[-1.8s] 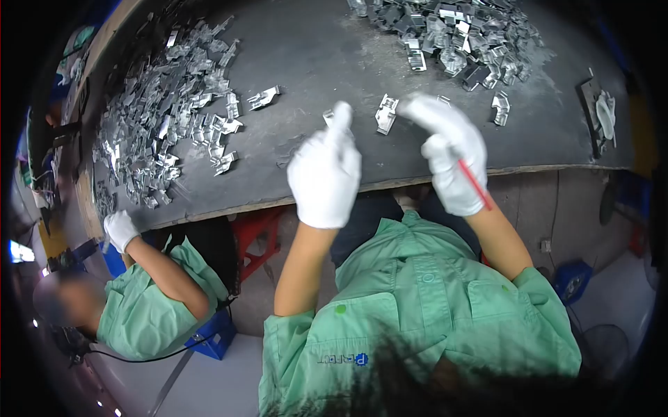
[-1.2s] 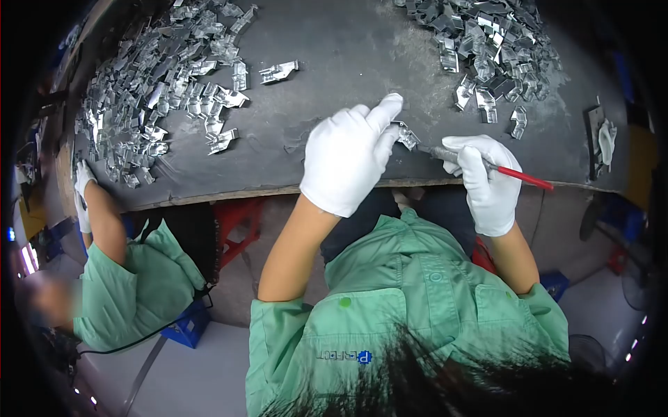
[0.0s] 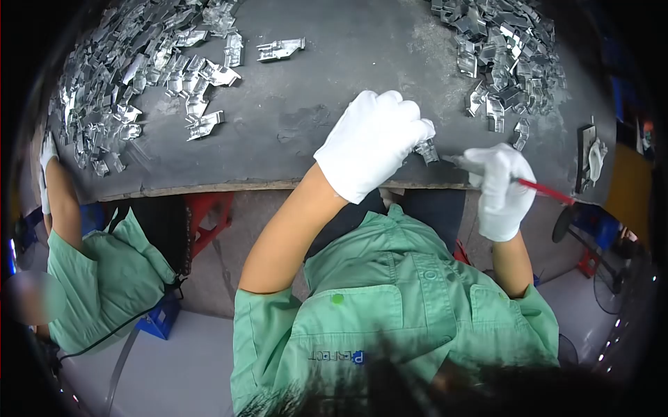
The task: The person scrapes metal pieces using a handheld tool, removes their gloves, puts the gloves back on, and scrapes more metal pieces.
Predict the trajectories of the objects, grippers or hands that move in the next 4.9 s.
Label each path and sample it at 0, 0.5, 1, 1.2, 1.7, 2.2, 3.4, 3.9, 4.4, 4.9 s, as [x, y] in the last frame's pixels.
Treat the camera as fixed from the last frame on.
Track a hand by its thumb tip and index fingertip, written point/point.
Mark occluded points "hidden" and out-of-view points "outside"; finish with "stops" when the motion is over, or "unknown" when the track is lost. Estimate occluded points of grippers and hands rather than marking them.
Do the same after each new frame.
red-handled scraping tool: [508, 178] [491, 149] [495, 165] [501, 160] [496, 150] [419, 224] [546, 195] [538, 192] [509, 188] [495, 181]
shiny metal bracket: [426, 149] [424, 149] [422, 150] [420, 151] [419, 151] [418, 147] [321, 71] [278, 42] stops
shiny metal bracket: [476, 99] [476, 99] [476, 99] [476, 99] [476, 99] [476, 99] [476, 99] [453, 132] [430, 152] [424, 155]
left hand: [406, 137]/[428, 132] [405, 136]/[431, 131] [402, 135]/[430, 133] [402, 137]/[429, 134] [401, 137]/[431, 132] [401, 135]/[432, 132] [346, 79]/[365, 58] [447, 125]/[453, 115] [411, 139]/[436, 137] [407, 141]/[423, 135]
right hand: [485, 151]/[475, 157] [484, 136]/[464, 146] [470, 140]/[462, 149] [487, 137]/[466, 148] [483, 127]/[461, 142] [410, 185]/[430, 197] [546, 175]/[527, 169] [537, 174]/[517, 171] [479, 165]/[474, 167] [460, 165]/[460, 167]

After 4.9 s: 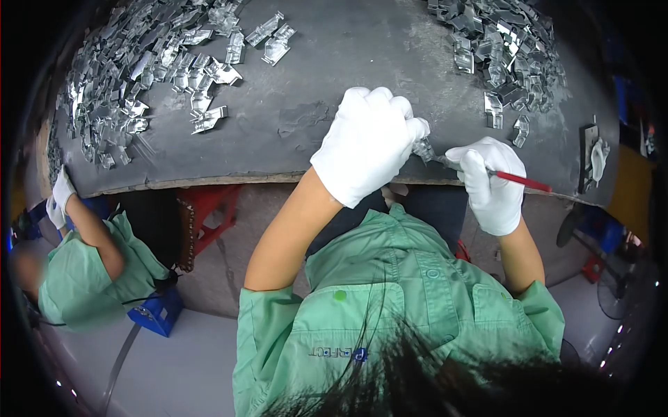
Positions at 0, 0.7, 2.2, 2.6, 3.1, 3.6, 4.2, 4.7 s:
red-handled scraping tool: [492, 173] [490, 149] [463, 196] [477, 168] [566, 183] [541, 180] [470, 199] [495, 184]
shiny metal bracket: [422, 149] [423, 149] [418, 148] [417, 149] [262, 67] stops
shiny metal bracket: [494, 109] [494, 109] [494, 109] [494, 109] [494, 109] [427, 140] [425, 144] [427, 145]
left hand: [404, 136]/[420, 129] [408, 135]/[415, 131] [401, 132]/[428, 127] [407, 133]/[427, 129] [452, 108]/[463, 86] [433, 158]/[444, 129] [410, 129]/[425, 125] [419, 134]/[418, 131]
right hand: [456, 157]/[456, 159] [487, 131]/[466, 144] [426, 180]/[436, 171] [447, 151]/[448, 144] [581, 174]/[556, 163] [545, 161]/[519, 159] [441, 165]/[453, 167] [466, 159]/[462, 161]

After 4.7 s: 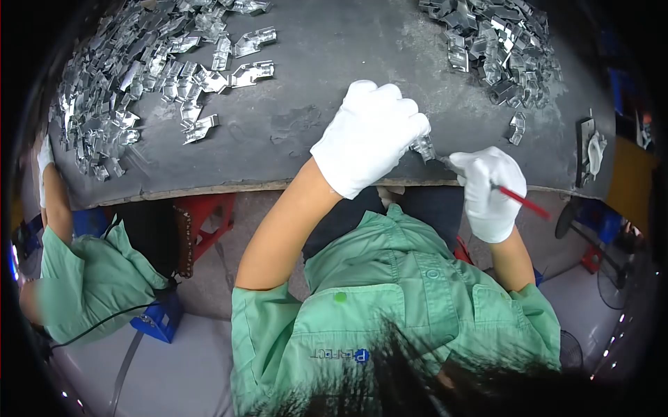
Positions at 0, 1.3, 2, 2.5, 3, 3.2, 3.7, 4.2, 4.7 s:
red-handled scraping tool: [493, 186] [460, 213] [497, 157] [458, 198] [421, 219] [499, 165] [497, 164] [538, 160] [536, 178]
shiny metal bracket: [423, 147] [425, 147] [422, 148] [417, 145] [415, 147] [414, 145] [411, 147] [247, 82] [247, 82]
shiny metal bracket: [517, 127] [517, 127] [517, 127] [517, 127] [517, 127] [517, 127] [517, 127] [494, 132] [432, 142]
left hand: [414, 136]/[413, 133] [415, 138]/[412, 135] [403, 136]/[423, 128] [407, 136]/[423, 129] [406, 135]/[423, 128] [408, 137]/[426, 129] [407, 137]/[428, 129] [423, 121]/[440, 93] [432, 144]/[457, 118]
right hand: [463, 161]/[459, 163] [433, 174]/[438, 168] [483, 135]/[462, 146] [432, 176]/[432, 173] [417, 178]/[430, 181] [472, 146]/[463, 157] [478, 143]/[461, 153] [534, 140]/[517, 136] [533, 157]/[510, 154]

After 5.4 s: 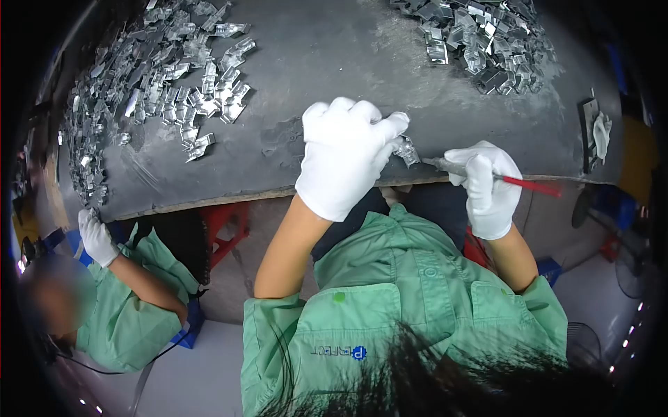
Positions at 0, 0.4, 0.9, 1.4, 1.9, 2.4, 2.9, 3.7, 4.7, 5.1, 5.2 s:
red-handled scraping tool: [491, 176] [459, 196] [487, 158] [478, 146] [403, 220] [516, 170] [582, 146] [517, 52] [473, 191] [448, 209] [450, 165]
shiny metal bracket: [405, 150] [409, 148] [411, 149] [410, 149] [407, 147] [363, 131] [270, 94] stops
bunch of metal brackets: hidden hidden hidden hidden hidden hidden [491, 50] [451, 116] stops
left hand: [392, 145]/[402, 123] [385, 135]/[401, 126] [387, 137]/[402, 129] [387, 137]/[403, 127] [382, 135]/[406, 127] [346, 120]/[356, 106] [499, 91]/[500, 66] [418, 143]/[427, 127] [376, 151]/[393, 143] stops
right hand: [462, 156]/[453, 160] [429, 166]/[432, 165] [471, 136]/[455, 145] [470, 124]/[449, 138] [402, 187]/[409, 180] [492, 149]/[486, 150] [582, 118]/[570, 100] [514, 34]/[511, 16] [435, 172]/[434, 174] [414, 175]/[418, 175] [439, 147]/[427, 160]

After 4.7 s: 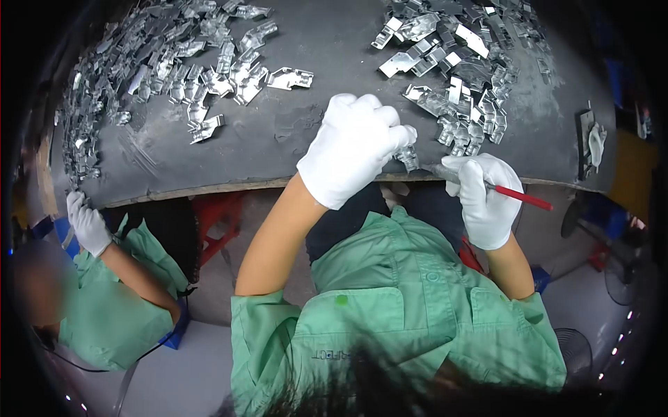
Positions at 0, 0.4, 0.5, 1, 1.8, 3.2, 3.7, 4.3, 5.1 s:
red-handled scraping tool: [488, 186] [465, 203] [465, 161] [455, 218] [472, 202] [429, 224] [474, 195] [495, 171] [455, 212]
right hand: [453, 166]/[452, 168] [431, 168]/[435, 169] [455, 144]/[441, 156] [429, 179]/[428, 180] [441, 167]/[438, 166] [409, 179]/[419, 181] [436, 179]/[439, 172] [472, 151]/[458, 153] [435, 175]/[436, 168]

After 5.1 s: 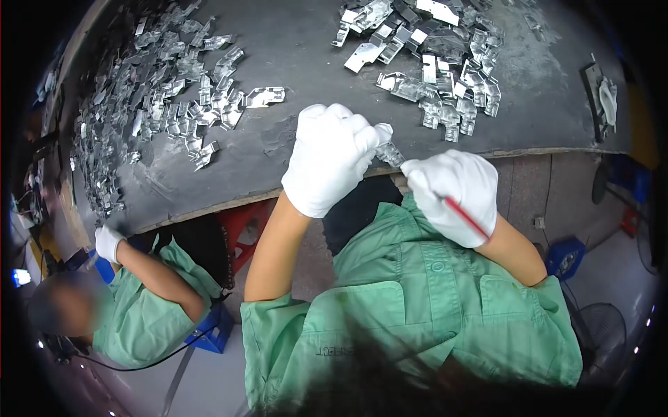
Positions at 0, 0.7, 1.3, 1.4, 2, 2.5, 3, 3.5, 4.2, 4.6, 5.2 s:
red-handled scraping tool: [444, 200] [552, 154] [469, 136] [473, 122] [501, 155] [469, 172] [440, 190] [463, 182] [460, 189] [467, 156] [418, 194]
shiny metal bracket: [388, 152] [292, 104] [240, 126] stops
shiny metal bracket: hidden hidden [404, 131] [396, 134] [380, 129] [384, 147] stops
left hand: [372, 145]/[388, 133] [304, 114]/[307, 93] [391, 158]/[397, 143] [389, 164]/[387, 151] [387, 161]/[362, 148] [375, 136]/[379, 122] [370, 137]/[383, 128] [367, 134]/[381, 129] [367, 135]/[382, 128] [371, 138]/[386, 131] [375, 134]/[390, 126]
right hand: [417, 165]/[417, 157] [541, 125]/[518, 117] [436, 121]/[428, 116] [437, 104]/[428, 99] [470, 130]/[452, 123] [437, 151]/[426, 155] [407, 162]/[407, 164] [427, 160]/[421, 162] [425, 161]/[422, 163] [450, 124]/[429, 140] [383, 170]/[400, 180]

